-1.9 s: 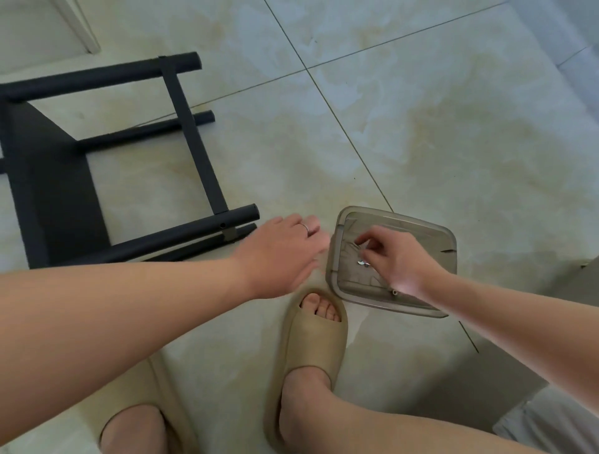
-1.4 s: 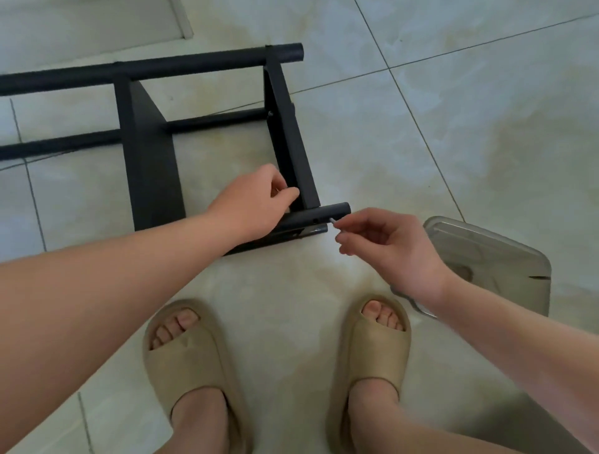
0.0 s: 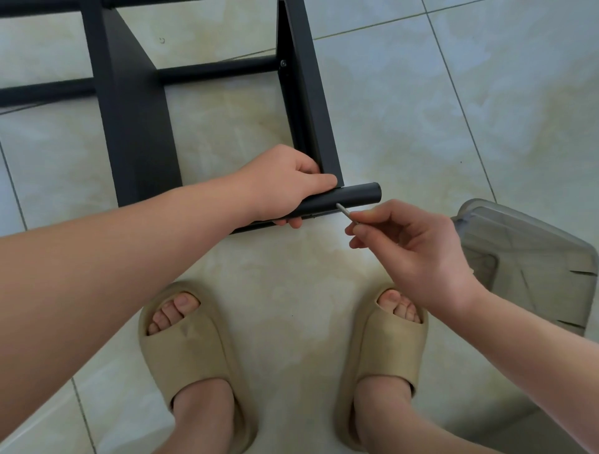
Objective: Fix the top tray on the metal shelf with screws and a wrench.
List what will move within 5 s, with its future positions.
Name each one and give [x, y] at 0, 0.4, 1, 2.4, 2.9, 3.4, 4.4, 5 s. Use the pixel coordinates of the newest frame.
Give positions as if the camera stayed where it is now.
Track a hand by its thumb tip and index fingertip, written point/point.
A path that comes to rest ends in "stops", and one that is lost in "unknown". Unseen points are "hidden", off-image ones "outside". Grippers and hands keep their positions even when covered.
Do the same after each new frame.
silver screw: [344, 212] [338, 206] [337, 211] [338, 207] [337, 201] [338, 201] [335, 195] [332, 199]
left hand: [336, 175]/[318, 198] [333, 173]/[319, 197] [332, 172]/[322, 196] [329, 173]/[325, 197] [330, 168]/[323, 193] [327, 169]/[320, 194] [330, 165]/[321, 189] [324, 165]/[310, 189]
right hand: [357, 228]/[354, 222] [344, 221]/[341, 215] [345, 215]/[341, 211] [344, 216]/[346, 214] [344, 209]/[348, 211] [343, 209]/[346, 211] [334, 197]/[340, 178] [328, 199]/[336, 183]

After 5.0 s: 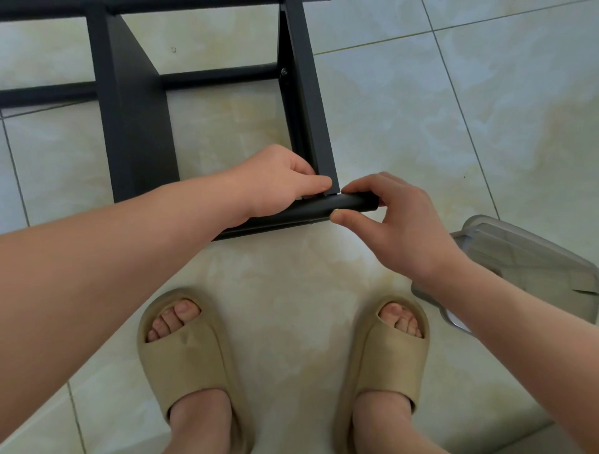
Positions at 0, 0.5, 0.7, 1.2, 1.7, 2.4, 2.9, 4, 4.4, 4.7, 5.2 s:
left hand: [330, 178]/[315, 200] [327, 179]/[311, 201] [328, 178]/[305, 199] [325, 181]/[301, 202] [324, 184]/[305, 205] [326, 188]/[308, 204] [329, 191]/[315, 204] [442, 304]/[438, 292] [428, 291]/[428, 290] [425, 290]/[427, 291] [519, 222]/[491, 207]
right hand: [333, 211]/[341, 195] [332, 215]/[343, 199] [333, 214]/[342, 197] [334, 221]/[342, 216] [329, 222]/[338, 218] [328, 221]/[342, 208] [323, 235]/[339, 204] [516, 302]/[497, 291] [509, 302]/[493, 300] [505, 304]/[486, 302] [551, 234]/[543, 238]

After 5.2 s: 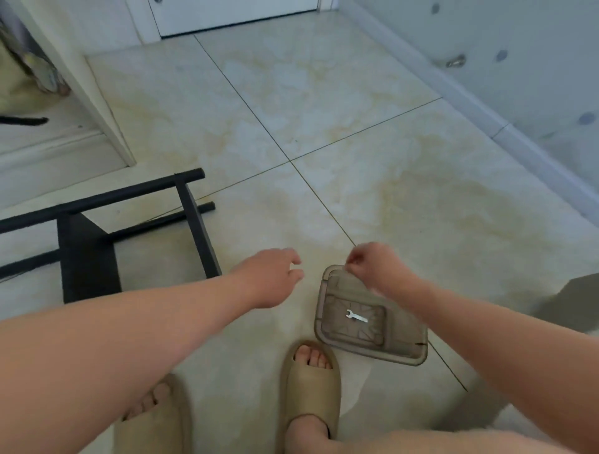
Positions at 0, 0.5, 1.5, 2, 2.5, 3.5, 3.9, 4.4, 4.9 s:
left hand: [301, 266]/[299, 261] [174, 217]/[215, 250] [170, 263]/[181, 263] [203, 279]/[209, 275] [209, 286]/[218, 283] [213, 285]/[216, 279] [211, 285]/[215, 287] stops
right hand: [347, 266]/[347, 269] [188, 233]/[179, 242] [206, 289]/[198, 225] [202, 310]/[192, 240] [198, 305]/[190, 241] stops

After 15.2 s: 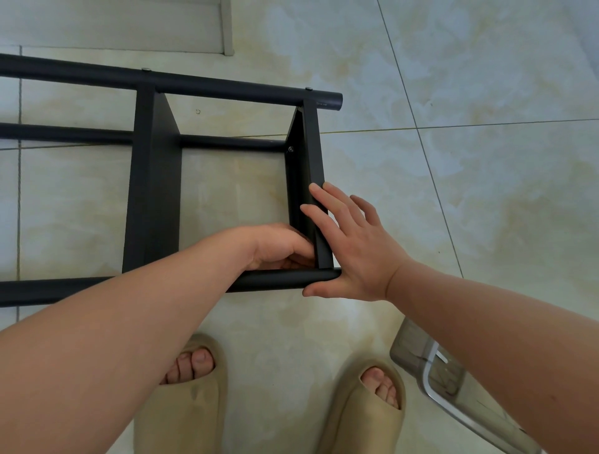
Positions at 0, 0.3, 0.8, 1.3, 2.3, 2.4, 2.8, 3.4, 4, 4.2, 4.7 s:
small silver wrench: [441, 357] [441, 357] [441, 357] [441, 357] [441, 357] [441, 357] [441, 357] [441, 357] [478, 344] [498, 338] [581, 311]
left hand: [312, 262]/[321, 264] [312, 266]/[321, 267] [318, 267]/[320, 267] [322, 266]/[322, 267] [374, 264]/[367, 255] [447, 293]/[423, 269] [529, 388]/[519, 364] [449, 398]/[429, 372] [445, 392]/[424, 366] [443, 391]/[425, 363] [453, 309]/[426, 276]
right hand: [299, 287]/[308, 204] [300, 287]/[309, 204] [299, 287]/[308, 202] [300, 286]/[308, 203] [453, 323]/[468, 226] [524, 357]/[556, 253] [589, 406]/[586, 339] [459, 367]/[454, 349] [440, 347]/[438, 341] [446, 352]/[445, 347] [573, 319]/[569, 311]

